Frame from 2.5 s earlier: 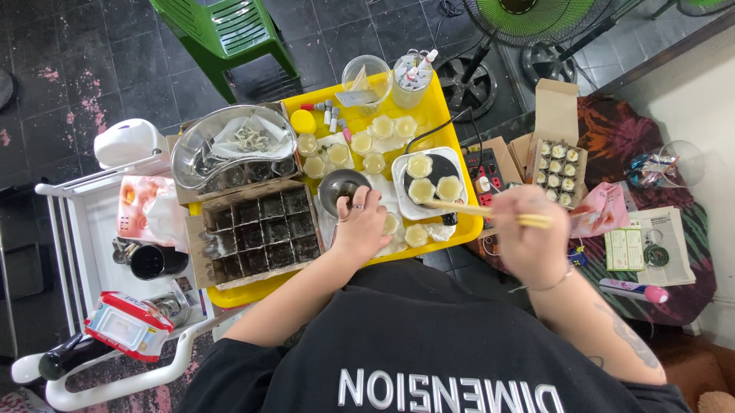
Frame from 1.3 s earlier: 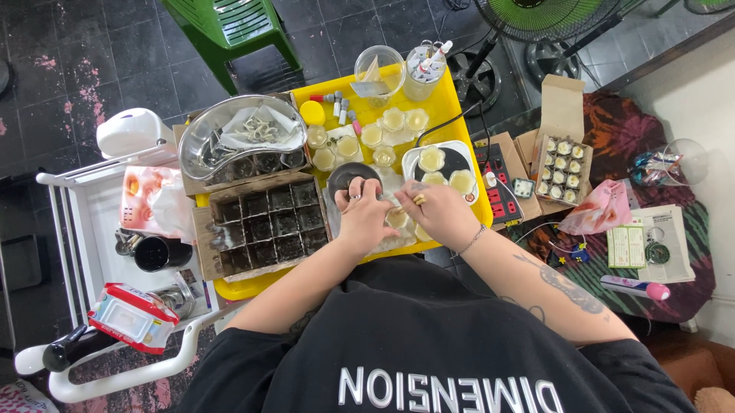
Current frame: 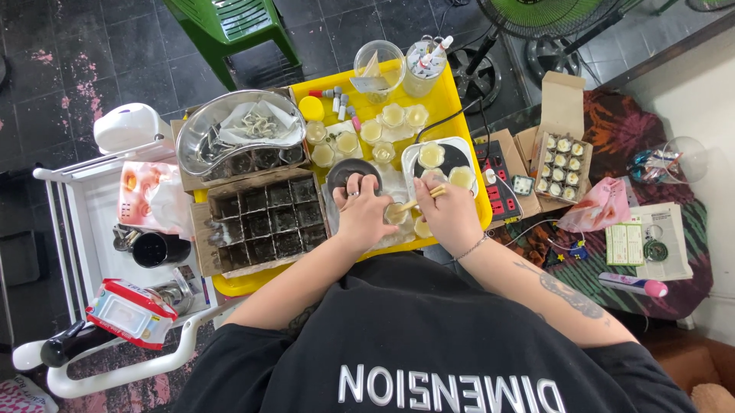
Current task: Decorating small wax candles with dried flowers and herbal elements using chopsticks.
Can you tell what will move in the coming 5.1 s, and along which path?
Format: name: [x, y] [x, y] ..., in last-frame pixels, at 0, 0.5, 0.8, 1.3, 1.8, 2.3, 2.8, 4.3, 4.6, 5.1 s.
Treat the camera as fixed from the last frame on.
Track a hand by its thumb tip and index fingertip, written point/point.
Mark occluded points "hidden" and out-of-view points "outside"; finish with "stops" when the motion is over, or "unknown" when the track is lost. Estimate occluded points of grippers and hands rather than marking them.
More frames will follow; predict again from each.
pair of wooden chopsticks: [423, 198] [418, 213] [417, 211] [416, 212] [416, 208] [418, 202] [391, 214] [388, 189] [392, 187] [395, 180]
small glass candle cup: [395, 215] [395, 213] [394, 214] [394, 215] [395, 217] [390, 210] [369, 213] [365, 215] [361, 213] [347, 199]
left hand: [395, 234]/[390, 209] [395, 233]/[392, 208] [394, 232]/[391, 209] [392, 235]/[393, 208] [392, 234]/[388, 211] [393, 230]/[384, 203] [378, 228]/[362, 201] [376, 227]/[357, 205] [372, 224]/[356, 202] [350, 214]/[345, 188]
right hand: [415, 185]/[416, 197] [404, 214]/[416, 217] [403, 214]/[414, 213] [402, 216]/[412, 212] [402, 211]/[414, 208] [411, 197]/[419, 201] [377, 218]/[386, 216] [379, 167]/[386, 186] [385, 164]/[389, 182] [402, 161]/[396, 175]

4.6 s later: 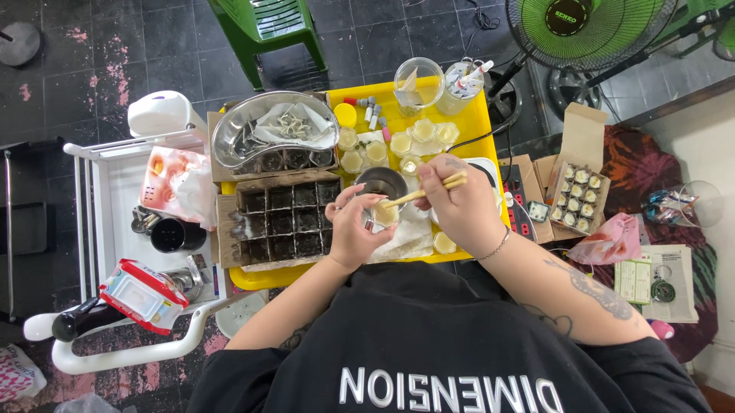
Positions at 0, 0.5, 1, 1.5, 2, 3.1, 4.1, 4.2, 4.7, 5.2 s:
pair of wooden chopsticks: [425, 192] [423, 186] [434, 188] [439, 186] [440, 206] [442, 207] [437, 215] [438, 211] [440, 208] [450, 192]
small glass candle cup: [385, 215] [371, 200] [374, 197] [376, 193] [377, 187] [381, 198] [379, 198] [378, 197] [375, 194] [379, 189]
left hand: [394, 227]/[382, 204] [372, 215]/[370, 188] [368, 199]/[377, 181] [369, 201]/[377, 182] [381, 205]/[378, 179] [374, 206]/[389, 184] [373, 201]/[387, 185] [372, 204]/[385, 186] [366, 202]/[380, 185] [374, 200]/[386, 183]
right hand: [422, 169]/[422, 186] [432, 168]/[425, 181] [450, 172]/[440, 184] [465, 171]/[452, 182] [464, 199]/[449, 205] [462, 202]/[453, 214] [450, 212]/[444, 223] [456, 208]/[448, 219] [460, 203]/[446, 209] [482, 183]/[471, 194]

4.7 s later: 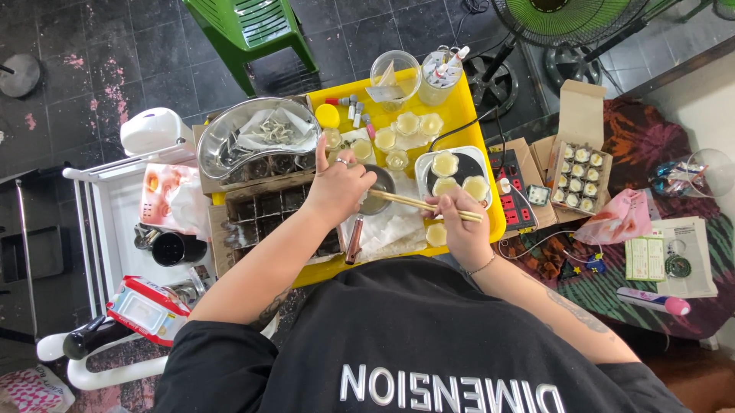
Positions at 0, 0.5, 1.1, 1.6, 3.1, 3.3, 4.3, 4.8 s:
pair of wooden chopsticks: [425, 205] [434, 188] [435, 190] [422, 204] [416, 215] [413, 218] [408, 208] [406, 206]
right hand: [444, 198]/[431, 206] [465, 177]/[455, 188] [470, 177]/[460, 190] [443, 202]/[433, 211] [425, 223]/[427, 229] [420, 230]/[424, 235] [409, 216]/[412, 220] [406, 213]/[408, 218]

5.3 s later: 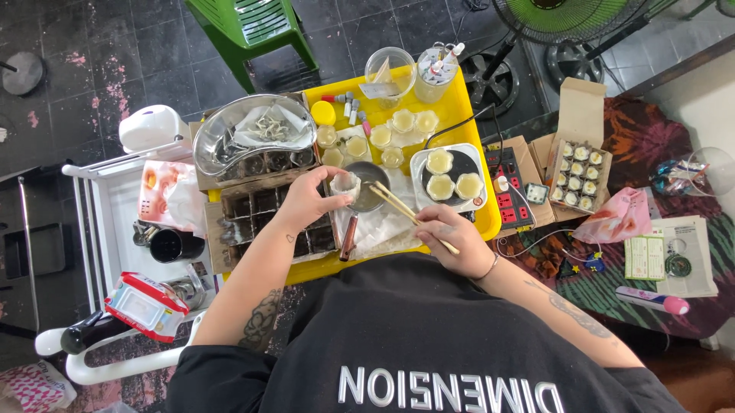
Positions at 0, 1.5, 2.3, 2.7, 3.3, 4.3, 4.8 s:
pair of wooden chopsticks: [413, 218] [397, 213] [403, 229] [419, 209] [422, 212] [492, 190] [531, 164]
small glass candle cup: [343, 185] [338, 193] [339, 191] [343, 195] [346, 196] [403, 179] [460, 167]
left hand: [348, 201]/[346, 177] [349, 206]/[332, 185] [349, 203]/[333, 184] [352, 208]/[338, 187] [355, 210]/[341, 187] [407, 197]/[411, 163] [439, 178]/[469, 163]
right hand: [420, 236]/[417, 233] [399, 237]/[388, 226] [423, 249]/[397, 245] [431, 215]/[427, 205] [436, 215]/[432, 208] [507, 190]/[508, 182] [540, 163]/[536, 156]

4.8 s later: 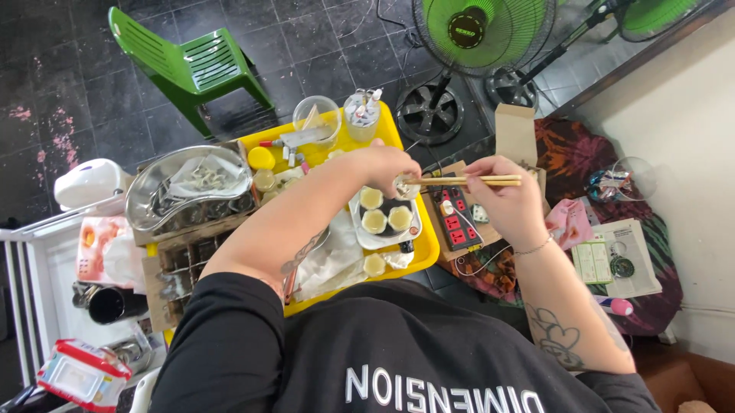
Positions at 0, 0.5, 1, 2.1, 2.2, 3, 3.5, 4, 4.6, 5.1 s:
pair of wooden chopsticks: [464, 180] [449, 186] [447, 188] [440, 190] [438, 193] [429, 208] [413, 211] [412, 219] [411, 220] [370, 227]
small glass candle cup: [407, 187] [405, 190] [404, 188] [371, 189] stops
small glass candle cup: [400, 218] [400, 218] [400, 218] [400, 218] [400, 218] [370, 216] [371, 217] [373, 218] [357, 230] [297, 242]
left hand: [389, 199]/[415, 182] [383, 203]/[410, 192] [389, 205]/[410, 191] [399, 227]/[373, 206] [398, 228]/[372, 208] [398, 231]/[371, 213] [396, 232]/[369, 215] [395, 233]/[373, 217] [385, 243]/[365, 216] [347, 253]/[326, 228]
right hand: [471, 179]/[468, 173] [452, 185]/[449, 179] [449, 189]/[446, 183] [450, 189]/[449, 184] [450, 192]/[448, 187] [434, 208]/[430, 203] [415, 212]/[411, 207] [409, 223]/[404, 217] [408, 227]/[414, 216] [373, 230]/[372, 223]

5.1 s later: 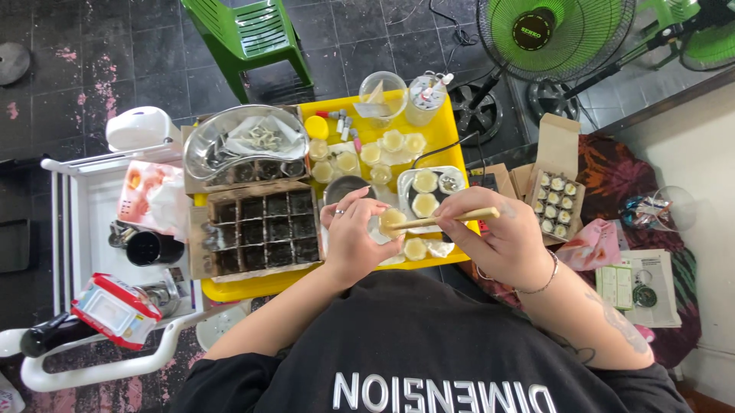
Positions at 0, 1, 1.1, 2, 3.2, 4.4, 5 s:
pair of wooden chopsticks: [443, 219] [397, 227] [396, 232] [404, 217] [402, 219] [393, 218] [385, 211]
small glass candle cup: [392, 223] [372, 228] [371, 227] [371, 225] [372, 223] [368, 228] [355, 221]
left hand: [397, 241]/[382, 214] [379, 245]/[366, 216] [379, 245]/[364, 216] [379, 242]/[366, 214] [380, 241]/[364, 214] [377, 243]/[357, 219] [365, 234]/[346, 212]
right hand: [446, 222]/[448, 216] [398, 237]/[399, 230] [399, 242]/[399, 237] [409, 224]/[411, 213] [402, 225]/[405, 219] [392, 223]/[393, 214] [386, 215]/[392, 207]

